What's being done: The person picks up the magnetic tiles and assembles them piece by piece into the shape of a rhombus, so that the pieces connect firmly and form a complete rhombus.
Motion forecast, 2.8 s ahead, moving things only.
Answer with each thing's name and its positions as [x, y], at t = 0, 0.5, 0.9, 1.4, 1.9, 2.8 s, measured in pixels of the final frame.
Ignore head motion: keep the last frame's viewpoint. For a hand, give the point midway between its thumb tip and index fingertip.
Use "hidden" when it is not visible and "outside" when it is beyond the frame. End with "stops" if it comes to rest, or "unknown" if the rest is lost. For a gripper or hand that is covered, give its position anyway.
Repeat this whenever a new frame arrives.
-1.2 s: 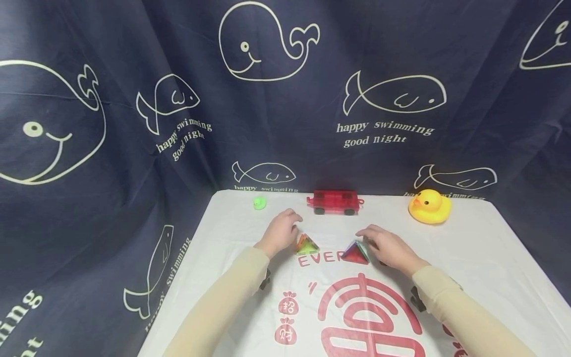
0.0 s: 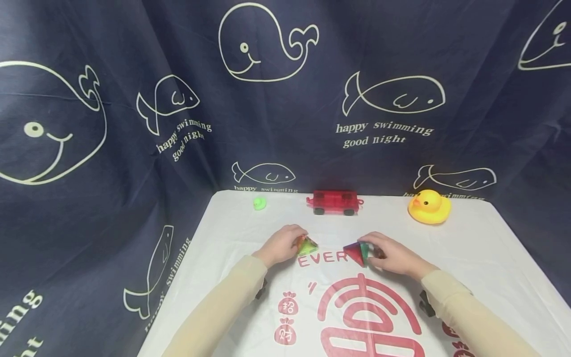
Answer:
orange and lime magnetic tile pyramid: [307, 246] [304, 243] [304, 243] [307, 244] [312, 247] [324, 248]
red, purple and green magnetic tile pyramid: [358, 253] [360, 249] [360, 248] [356, 248] [350, 249] [342, 248]
left hand: [309, 240] [307, 242] [309, 241] [313, 243] [319, 245] [330, 245]
right hand: [368, 251] [369, 252] [364, 247] [360, 247] [352, 247] [345, 246]

